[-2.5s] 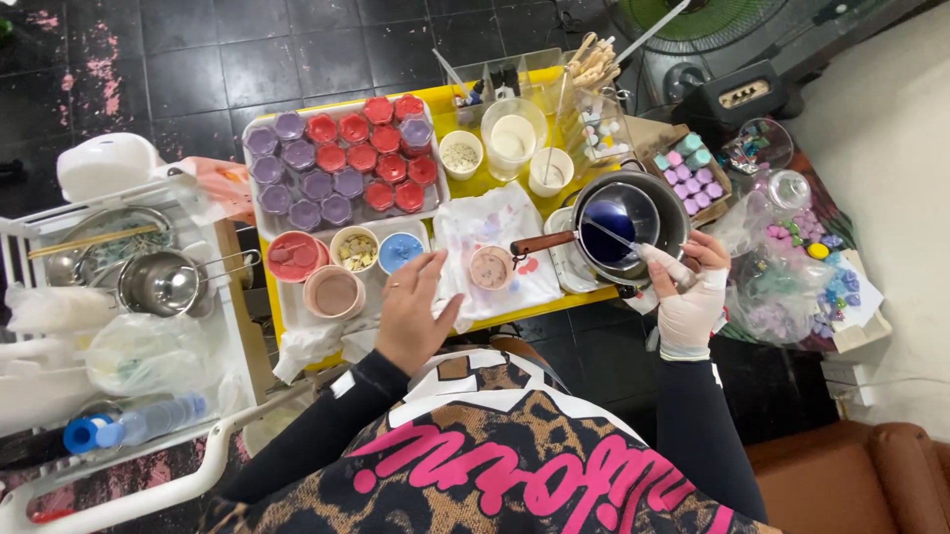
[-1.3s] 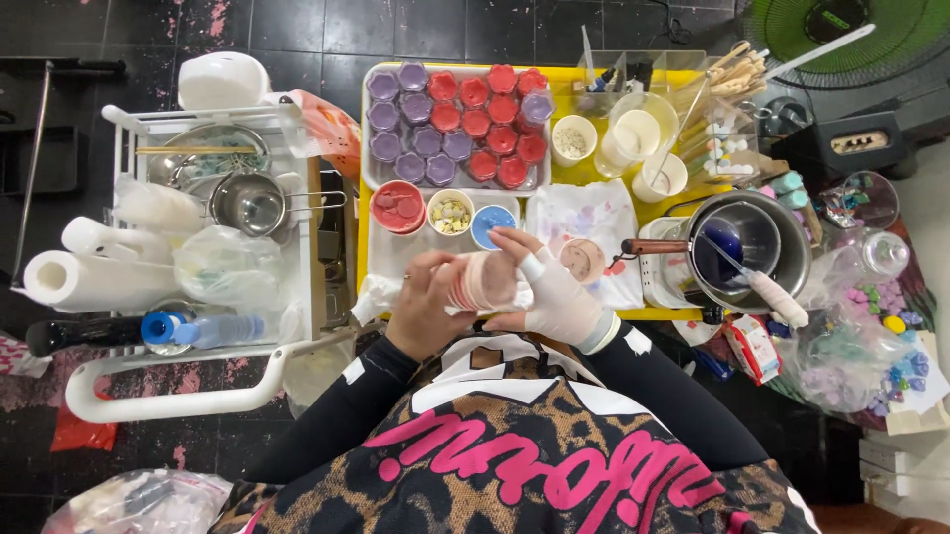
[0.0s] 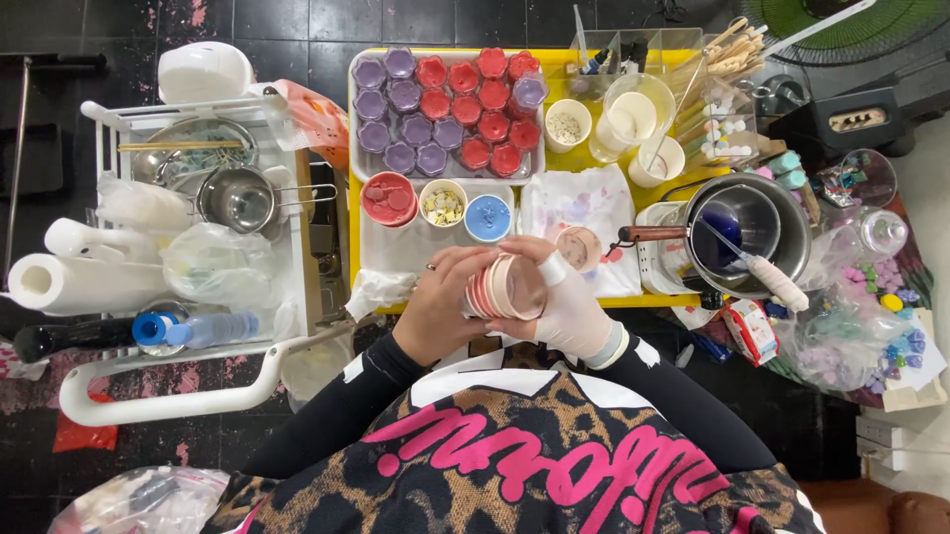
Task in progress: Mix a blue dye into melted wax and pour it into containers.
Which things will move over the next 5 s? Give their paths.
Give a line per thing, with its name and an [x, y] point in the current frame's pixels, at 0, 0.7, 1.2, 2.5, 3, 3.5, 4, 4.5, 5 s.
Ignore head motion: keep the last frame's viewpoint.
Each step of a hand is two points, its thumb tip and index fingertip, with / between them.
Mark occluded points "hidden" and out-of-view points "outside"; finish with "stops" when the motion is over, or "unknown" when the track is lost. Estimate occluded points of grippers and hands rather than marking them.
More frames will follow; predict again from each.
stack of paper cups: [506, 286] [555, 252] [487, 266] [412, 244] stops
paper cup with pink wax residue: [577, 248] [577, 248] [577, 248] [565, 254] [522, 274] [424, 254] [415, 249] [417, 241] [417, 241]
paper cup with pale green bottom: hidden [458, 277] [374, 268] [447, 284] [411, 282] [355, 329] [404, 301] [433, 300] [546, 250]
left hand: [496, 321]/[490, 256] [479, 312]/[435, 239] [412, 281]/[332, 243] [469, 305]/[431, 261] [439, 300]/[378, 261] [384, 339]/[314, 319] [432, 312]/[377, 288] [462, 315]/[416, 282] [554, 275]/[551, 214]
right hand: [496, 331]/[508, 246] [568, 283]/[590, 203] [479, 300]/[492, 228] [542, 284]/[564, 250] [519, 309]/[532, 253] [424, 293]/[422, 227] [427, 285]/[403, 227] [502, 280]/[504, 226] [763, 296]/[785, 274]

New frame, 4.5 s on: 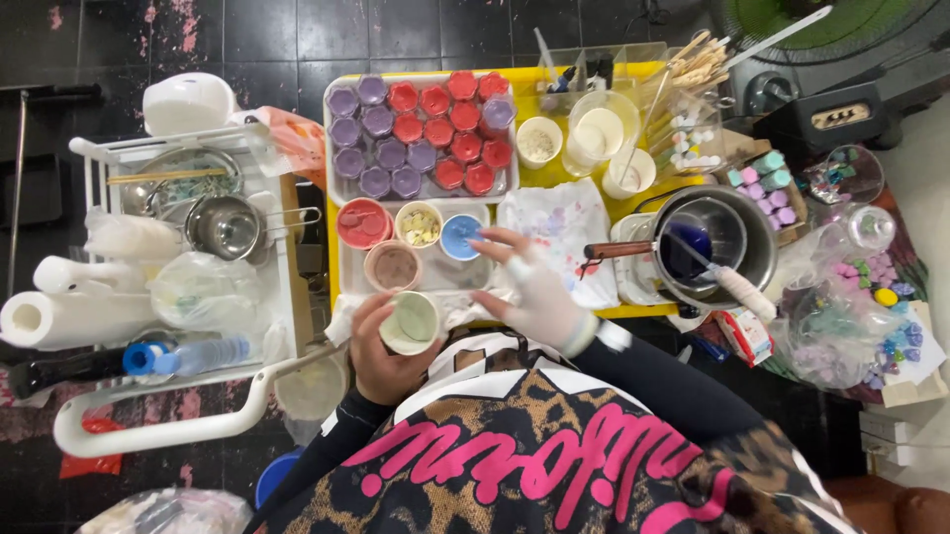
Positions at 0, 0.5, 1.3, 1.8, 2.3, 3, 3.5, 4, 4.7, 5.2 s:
paper cup with pale green bottom: [410, 322] [525, 265] [575, 263] stops
small steel saucepan with wooden handle: [702, 240] [702, 240] [702, 240] [698, 247] [721, 244] [723, 247] [707, 246] [714, 248] [714, 247] [701, 241]
long metal spoon with white wrapped handle: [720, 274] [720, 274] [720, 274] [734, 280] [786, 267] [809, 286] [771, 279] [810, 279] [841, 289] [844, 292]
left hand: [440, 335]/[390, 306] [533, 290]/[526, 229] [590, 258]/[573, 228] [608, 263]/[586, 271] [623, 264]/[597, 266] [621, 264]/[607, 262] [606, 269]/[594, 266] [611, 273]/[599, 269] [611, 273]/[598, 270] [603, 258]/[590, 261]
right hand: [476, 299]/[474, 246] [735, 305]/[754, 283] [697, 327]/[728, 296] [703, 307]/[713, 287] [758, 291]/[768, 278] [771, 310]/[776, 299] [764, 300]/[764, 290] [795, 278]/[789, 278] [823, 299]/[818, 300] [842, 303]/[840, 301]

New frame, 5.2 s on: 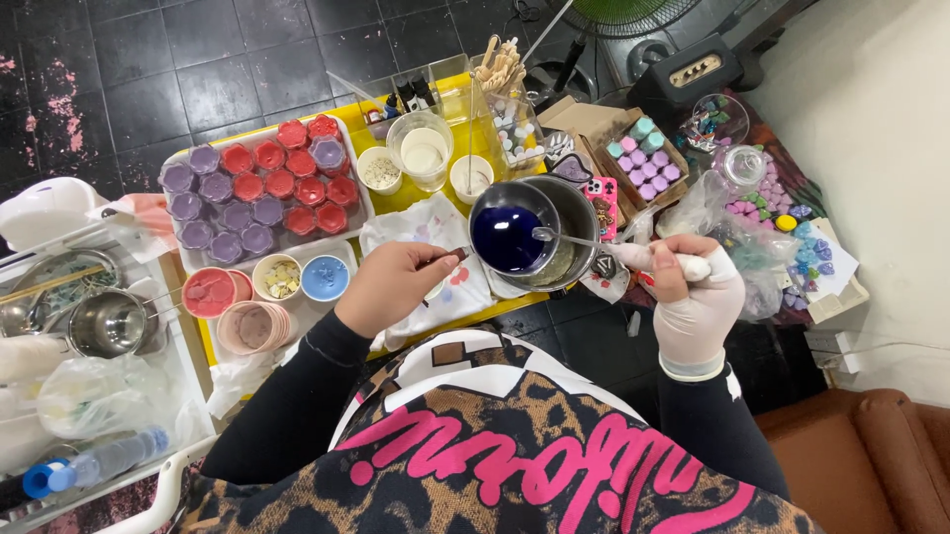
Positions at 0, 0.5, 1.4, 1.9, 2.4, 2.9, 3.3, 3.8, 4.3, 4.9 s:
small steel saucepan with wooden handle: [514, 230] [487, 224] [398, 227] [406, 234] stops
long metal spoon with white wrapped handle: [619, 252] [615, 255] [520, 254] [458, 258] [472, 272] [480, 272] [482, 279] [489, 279] [481, 260] [481, 252]
left hand: [453, 264]/[452, 267] [424, 254]/[427, 259] [356, 274]/[359, 270] [369, 286]/[372, 278] [373, 284]/[374, 275] stops
right hand: [662, 252]/[663, 251] [670, 256]/[667, 256] [561, 273]/[558, 258] [459, 275]/[448, 257] [480, 289]/[473, 271] [482, 288]/[478, 271] [485, 293]/[483, 277] [490, 292]/[488, 275] [481, 281]/[478, 265] [477, 267]/[478, 257]

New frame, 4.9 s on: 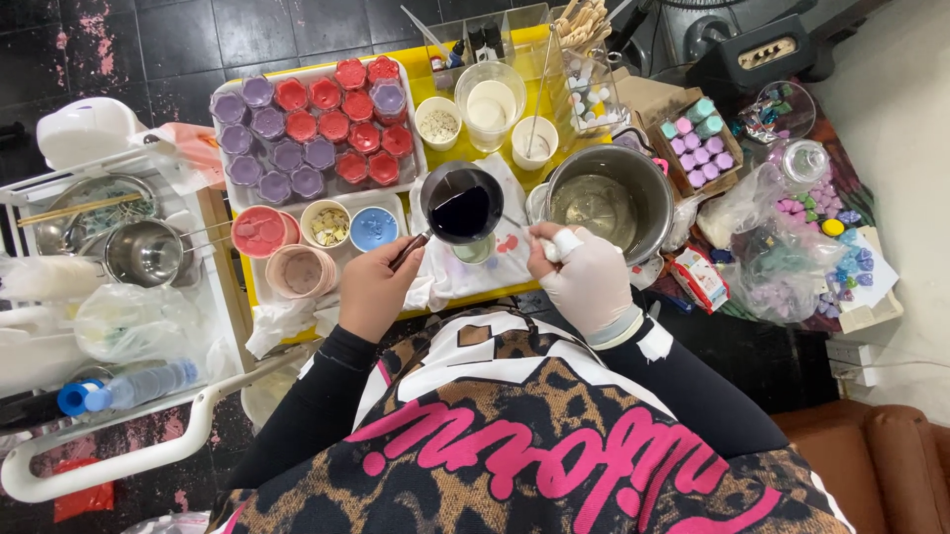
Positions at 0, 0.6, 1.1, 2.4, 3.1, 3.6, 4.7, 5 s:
long metal spoon with white wrapped handle: [533, 233] [535, 248] [538, 268] [578, 283] [812, 254] [693, 248] [576, 236] [575, 235]
right hand: [532, 249]/[533, 238] [540, 268]/[539, 251] [540, 282]/[538, 265] [606, 303]/[603, 293] [855, 269]/[845, 263] [766, 271]/[753, 261] [611, 253]/[610, 241] [598, 266]/[602, 252]

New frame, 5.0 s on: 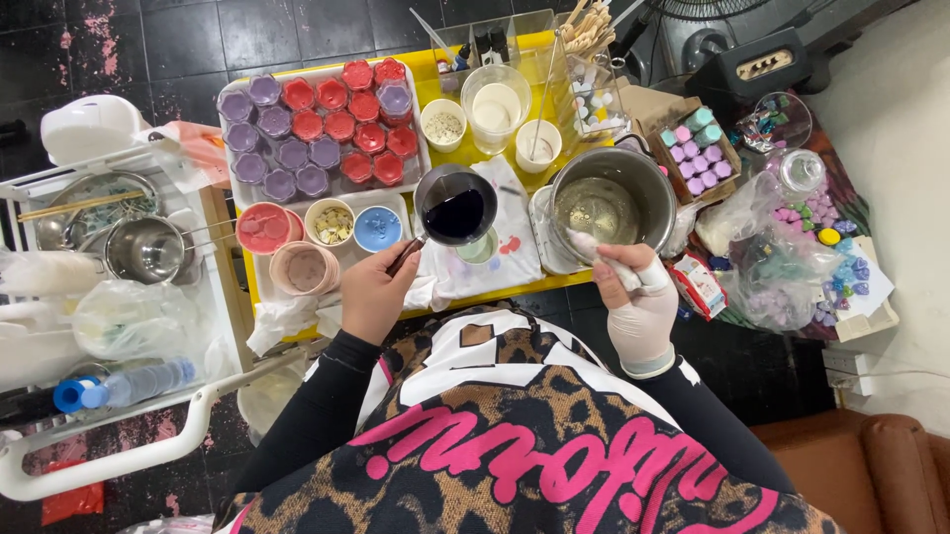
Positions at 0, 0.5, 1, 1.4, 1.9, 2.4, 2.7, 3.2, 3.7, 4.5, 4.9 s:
small steel saucepan with wooden handle: [454, 206] [457, 203] [458, 202] [460, 203] [465, 205] [470, 213] [470, 223] [474, 233] stops
long metal spoon with white wrapped handle: [574, 237] [583, 236] [568, 246] [555, 263] [548, 260] [526, 258] [515, 263] [522, 270] [516, 278] [520, 283] [522, 283]
right hand: [597, 268]/[601, 254] [606, 268]/[610, 253] [593, 272]/[595, 260] [585, 283]/[586, 274] [575, 282]/[573, 273] [537, 283]/[526, 259] [520, 283]/[508, 258] [526, 295]/[517, 271] [523, 302]/[513, 278] [528, 309]/[519, 286] [532, 305]/[523, 283]

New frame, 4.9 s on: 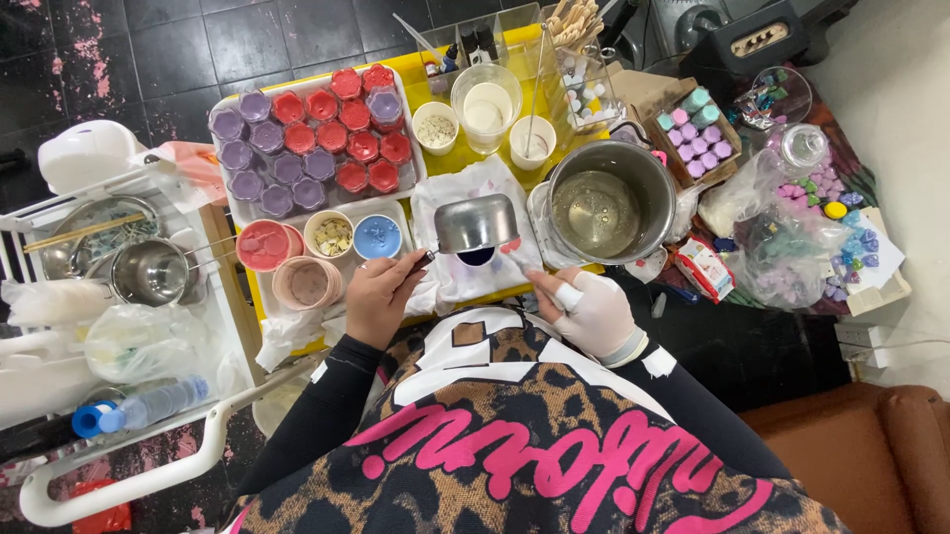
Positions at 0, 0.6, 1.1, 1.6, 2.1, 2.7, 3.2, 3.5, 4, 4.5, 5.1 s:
left hand: [422, 273]/[421, 251] [421, 275]/[422, 254] [422, 277]/[421, 254] [418, 276]/[418, 254] [418, 277]/[415, 254] [421, 276]/[419, 253] [421, 277]/[418, 254] [419, 277]/[416, 254] [421, 280]/[419, 258] [427, 285]/[426, 263] [421, 291]/[418, 270]
right hand: [540, 294]/[530, 273] [535, 293]/[524, 273] [534, 301]/[520, 278] [531, 301]/[512, 278] [531, 298]/[515, 271] [525, 292]/[514, 267] [526, 285]/[517, 264] [528, 284]/[521, 264] [531, 281]/[528, 269] [534, 274]/[528, 270] [527, 266]/[526, 267]

